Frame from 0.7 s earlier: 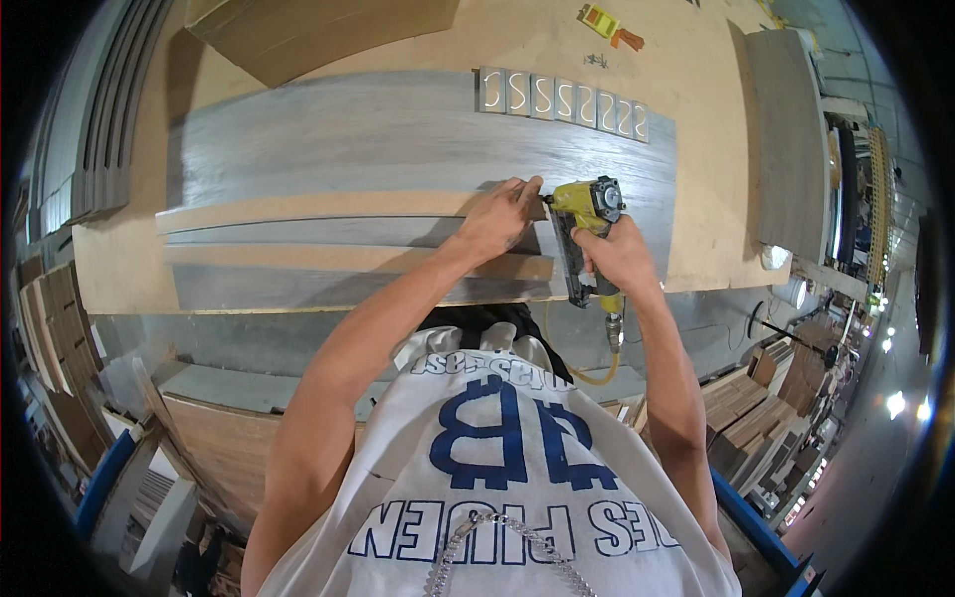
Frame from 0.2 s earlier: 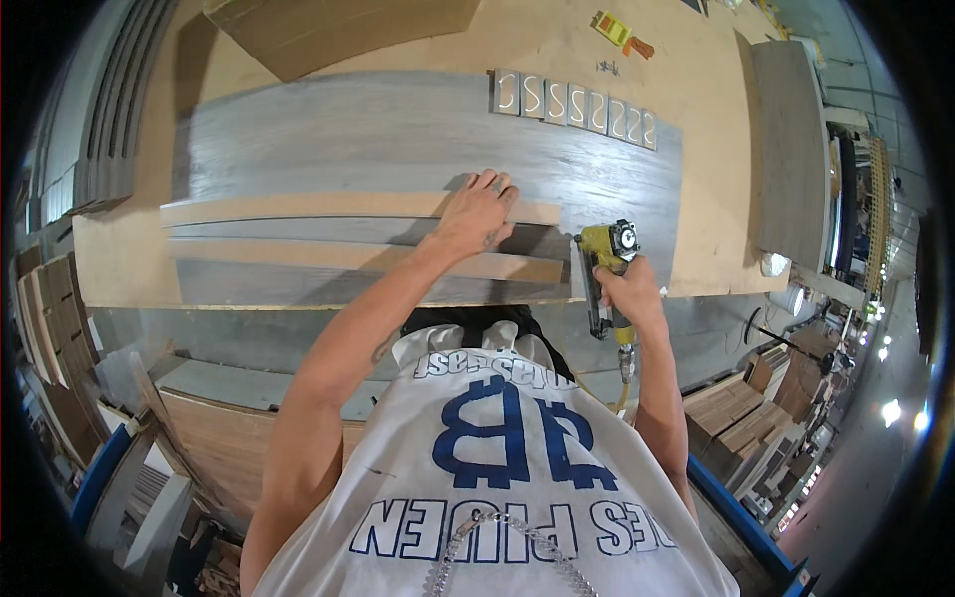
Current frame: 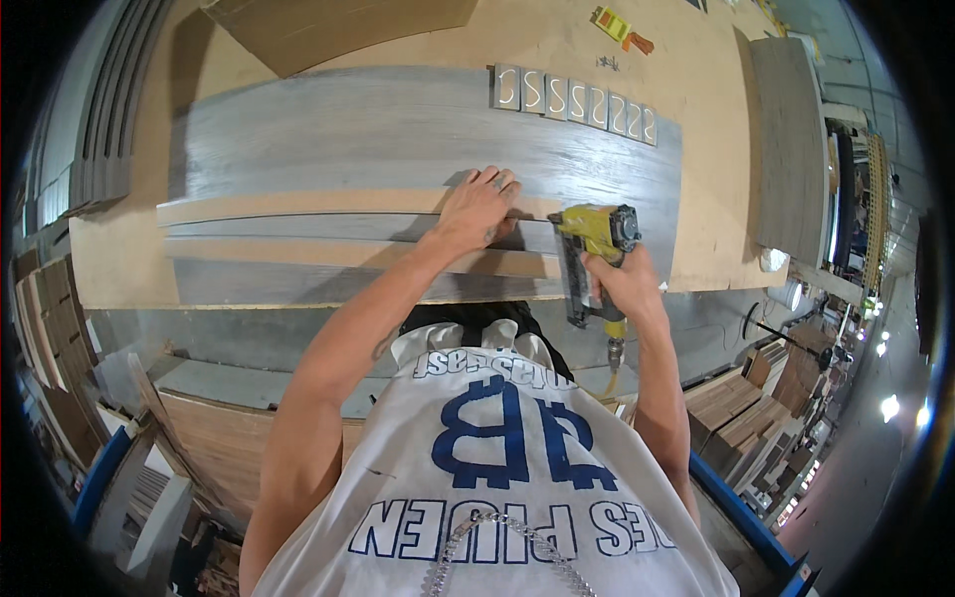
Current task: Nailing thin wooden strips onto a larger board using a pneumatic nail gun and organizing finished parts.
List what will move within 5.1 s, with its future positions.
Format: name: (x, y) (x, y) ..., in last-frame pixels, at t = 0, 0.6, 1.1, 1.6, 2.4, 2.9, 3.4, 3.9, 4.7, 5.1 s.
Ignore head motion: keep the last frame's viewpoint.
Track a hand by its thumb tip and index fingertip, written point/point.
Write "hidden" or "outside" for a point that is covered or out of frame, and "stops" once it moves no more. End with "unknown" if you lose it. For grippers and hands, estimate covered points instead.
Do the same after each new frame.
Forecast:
yellow pneumatic nail gun: (594, 242) (567, 231) (574, 212) (633, 214) (655, 246) stops
pair of long grey wooden strips: (363, 227) (344, 225) (346, 225) (343, 319) (304, 381) (211, 313) (184, 284) (59, 447) hidden hidden
left hand: (509, 224)/(516, 189) (513, 224)/(519, 189) (514, 225)/(521, 190) (519, 502)/(549, 491) (379, 311)/(407, 305) (286, 227)/(303, 228) (266, 210)/(279, 210) (97, 335)/(119, 316) unknown
right hand: (586, 256)/(594, 274) (560, 247)/(569, 265) (563, 230)/(574, 248) (628, 245)/(647, 225) (513, 242)/(491, 213) (512, 235)/(503, 203) (476, 266)/(471, 222) (340, 429)/(317, 411) (152, 399)/(157, 379) (108, 386)/(120, 375)

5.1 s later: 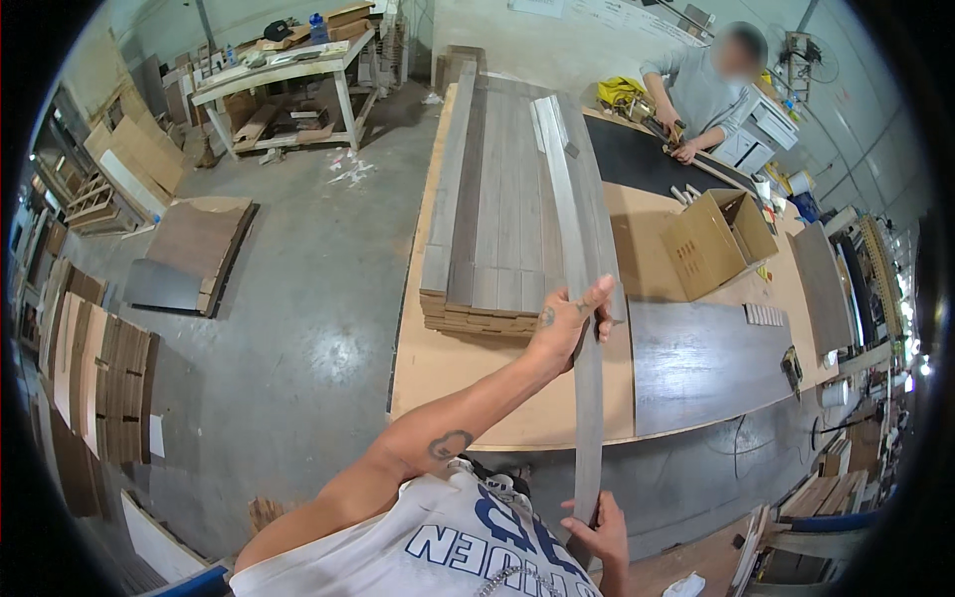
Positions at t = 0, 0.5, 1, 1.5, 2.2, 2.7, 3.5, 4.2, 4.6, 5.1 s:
pair of long grey wooden strips: (583, 291) (526, 237) (475, 183) (472, 181) (470, 188) (489, 169) hidden hidden hidden hidden
left hand: (607, 279)/(598, 303) (513, 156)/(515, 168) (432, 195)/(426, 193) (441, 203)/(441, 201) (436, 198)/(441, 209) (400, 214)/(401, 198) (712, 515)/(694, 518) (781, 464)/(777, 463) (785, 405)/(786, 404) (794, 383)/(794, 377)
right hand: (562, 521)/(585, 503) (525, 340)/(552, 328) (472, 216)/(492, 228) (470, 200)/(494, 218) (473, 214)/(485, 235) (490, 228)/(492, 235) (635, 551)/(625, 549) (778, 465)/(767, 455) (788, 410)/(777, 401) (802, 383)/(793, 380)

